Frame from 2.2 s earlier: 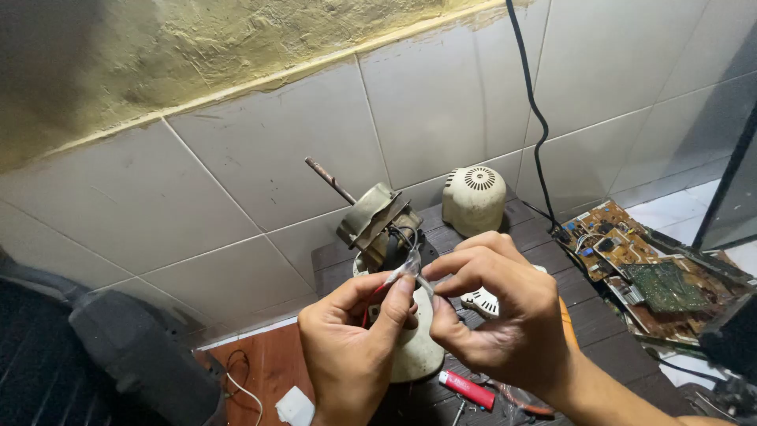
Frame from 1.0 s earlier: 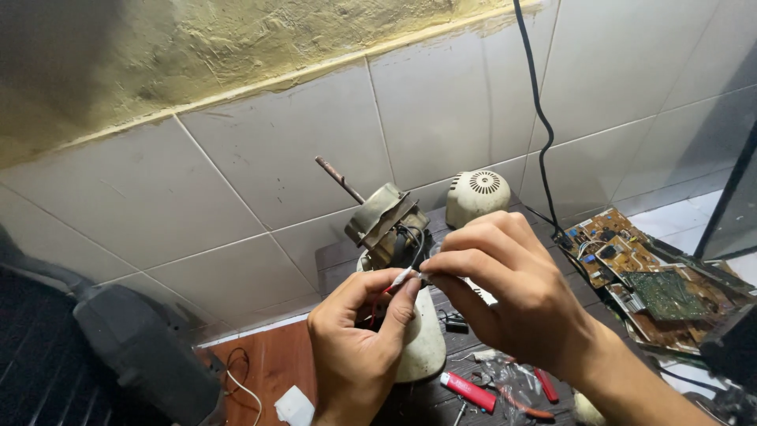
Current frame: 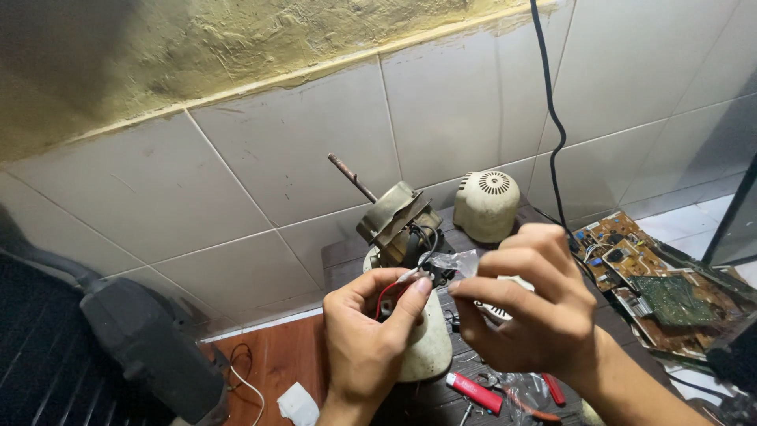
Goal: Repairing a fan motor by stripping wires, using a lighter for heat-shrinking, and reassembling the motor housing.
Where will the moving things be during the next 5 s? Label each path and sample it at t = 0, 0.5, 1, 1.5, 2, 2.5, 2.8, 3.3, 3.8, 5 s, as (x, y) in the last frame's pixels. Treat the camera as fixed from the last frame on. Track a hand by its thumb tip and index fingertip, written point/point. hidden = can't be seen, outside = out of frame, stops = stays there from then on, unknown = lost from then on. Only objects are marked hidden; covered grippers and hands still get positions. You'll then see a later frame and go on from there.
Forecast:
clear plastic strip: (454, 263) (427, 275) (453, 244) (442, 257) (438, 290) (445, 291) (437, 280) (451, 258) (442, 260) (438, 292)
right hand: (463, 290)/(457, 287) (436, 290)/(431, 272) (444, 285)/(443, 280) (453, 298)/(455, 277) (454, 309)/(454, 308) (454, 314)/(455, 315) (456, 293)/(449, 280) (440, 277)/(443, 258) (438, 285)/(434, 272) (444, 296)/(457, 290)

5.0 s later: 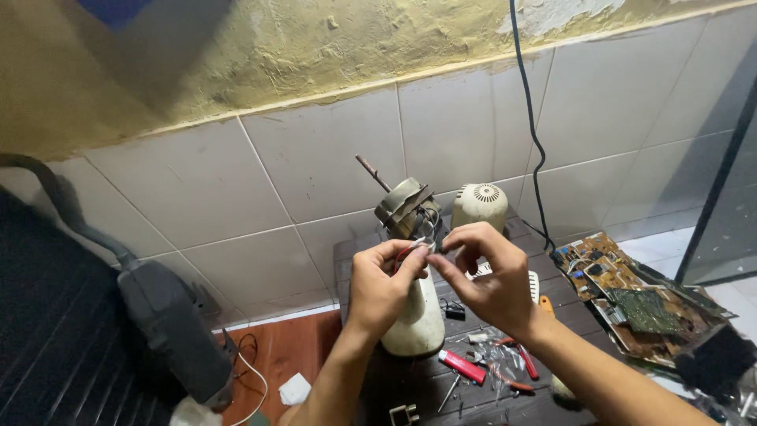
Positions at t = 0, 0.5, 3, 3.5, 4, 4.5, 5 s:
clear plastic strip: (431, 248) (430, 252) (433, 265) (431, 268) (427, 261) (422, 260) (421, 251)

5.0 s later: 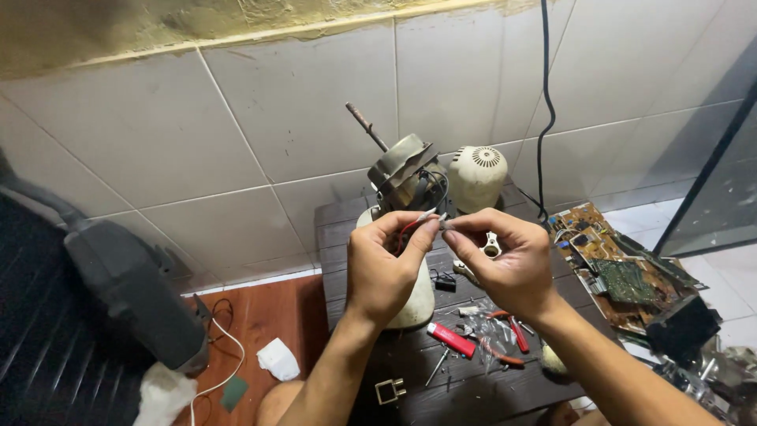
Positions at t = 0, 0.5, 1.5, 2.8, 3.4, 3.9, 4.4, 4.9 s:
red and white-sleeved motor wires: (425, 217) (427, 217) (413, 221) (415, 216) (418, 221) (424, 223) (436, 229) (433, 223)
clear plastic strip: (445, 224) (438, 222) (431, 217) (420, 216) (420, 213) (444, 224) (445, 226) (439, 235)
left hand: (436, 227)/(437, 222) (433, 232)/(432, 227) (422, 223)/(425, 226) (426, 223)/(422, 218) (424, 232)/(424, 233) (418, 220)/(418, 218) (442, 238)/(446, 224) (430, 231)/(436, 227)
right hand: (444, 237)/(444, 233) (456, 227)/(440, 228) (452, 218)/(466, 204) (440, 232)/(434, 216) (436, 236)/(433, 217) (436, 236)/(436, 231) (440, 241)/(445, 240) (437, 249)/(439, 230)

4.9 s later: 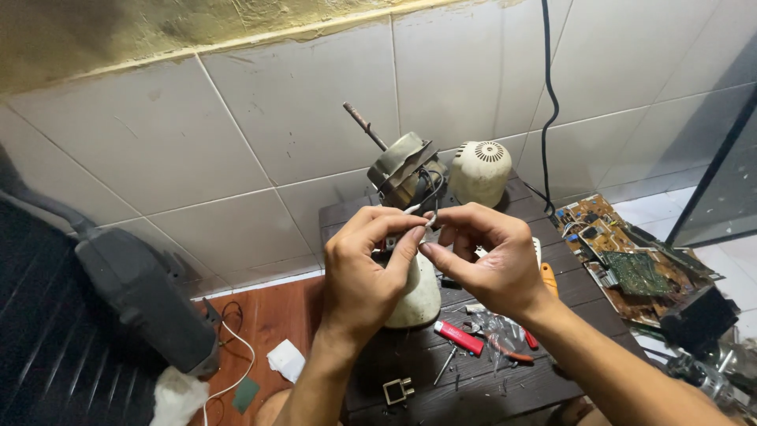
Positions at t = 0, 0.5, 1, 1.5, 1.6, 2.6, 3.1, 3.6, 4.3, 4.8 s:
red and white-sleeved motor wires: (423, 220) (412, 212) (409, 216) (405, 214) (405, 214) (411, 210) (410, 209) (411, 211) (408, 211) (414, 207)
clear plastic strip: (431, 232) (427, 221) (429, 216) (430, 210) (430, 209) (424, 221) (426, 223) (422, 219) stops
left hand: (419, 228)/(426, 224) (418, 229)/(425, 224) (419, 234)/(418, 226) (413, 230)/(413, 228) (412, 236)/(411, 225) (415, 234)/(415, 222) (410, 236)/(413, 219) (417, 234)/(414, 223) (418, 233)/(415, 224) (412, 233)/(415, 211)
right hand: (430, 246)/(431, 227) (447, 219)/(439, 217) (430, 208)/(433, 209) (448, 224)/(437, 226) (437, 236)/(425, 224) (431, 244)/(434, 219) (440, 226)/(440, 218) (432, 212)/(436, 207) (434, 225)/(426, 214) (434, 225)/(434, 213)

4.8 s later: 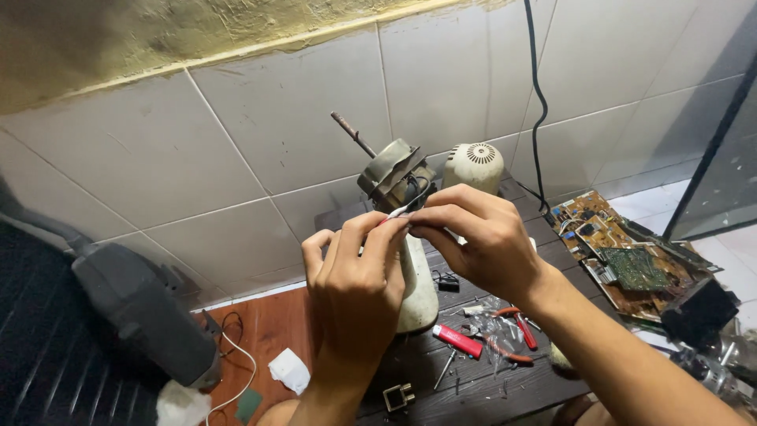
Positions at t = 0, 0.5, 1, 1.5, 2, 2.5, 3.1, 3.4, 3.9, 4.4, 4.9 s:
right hand: (418, 230)/(417, 218) (412, 240)/(415, 218) (424, 235)/(429, 237) (430, 228)/(430, 224) (437, 238)/(442, 219) (418, 240)/(409, 225) (419, 218)/(409, 210) (417, 223)/(412, 209) (414, 237)/(418, 217) (422, 222)/(426, 218) (424, 235)/(421, 230)

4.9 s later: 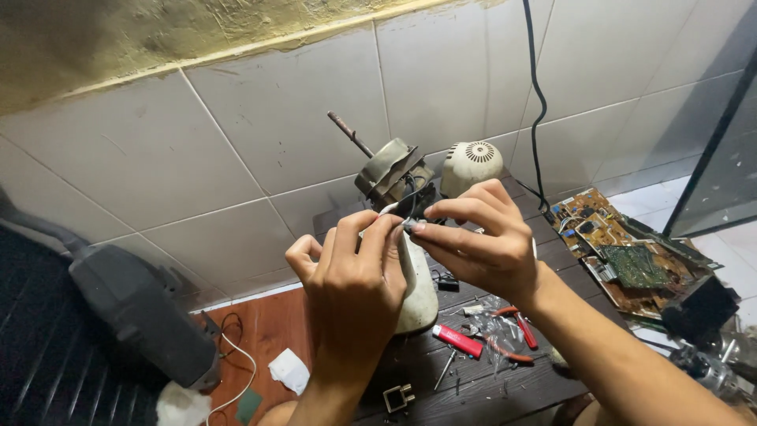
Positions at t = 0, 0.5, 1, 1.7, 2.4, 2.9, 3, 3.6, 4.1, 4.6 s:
red lighter: (458, 340) (458, 340) (458, 340) (458, 340) (458, 340) (458, 340) (458, 340) (458, 340) (454, 342) (450, 305)
left hand: (392, 231)/(390, 215) (395, 232)/(391, 220) (397, 232)/(394, 219) (397, 231)/(393, 224) (392, 226)/(390, 215) (393, 229)/(392, 210) (394, 228)/(393, 206) (398, 228)/(400, 215) (408, 222)/(412, 219) (401, 222)/(412, 218)
right hand: (419, 235)/(416, 229) (410, 232)/(406, 216) (418, 218)/(413, 213) (413, 221)/(411, 213) (424, 218)/(423, 211) (420, 218)/(414, 210) (423, 217)/(414, 210) (467, 229)/(463, 223) (458, 327)/(457, 320) (452, 313)/(446, 312)

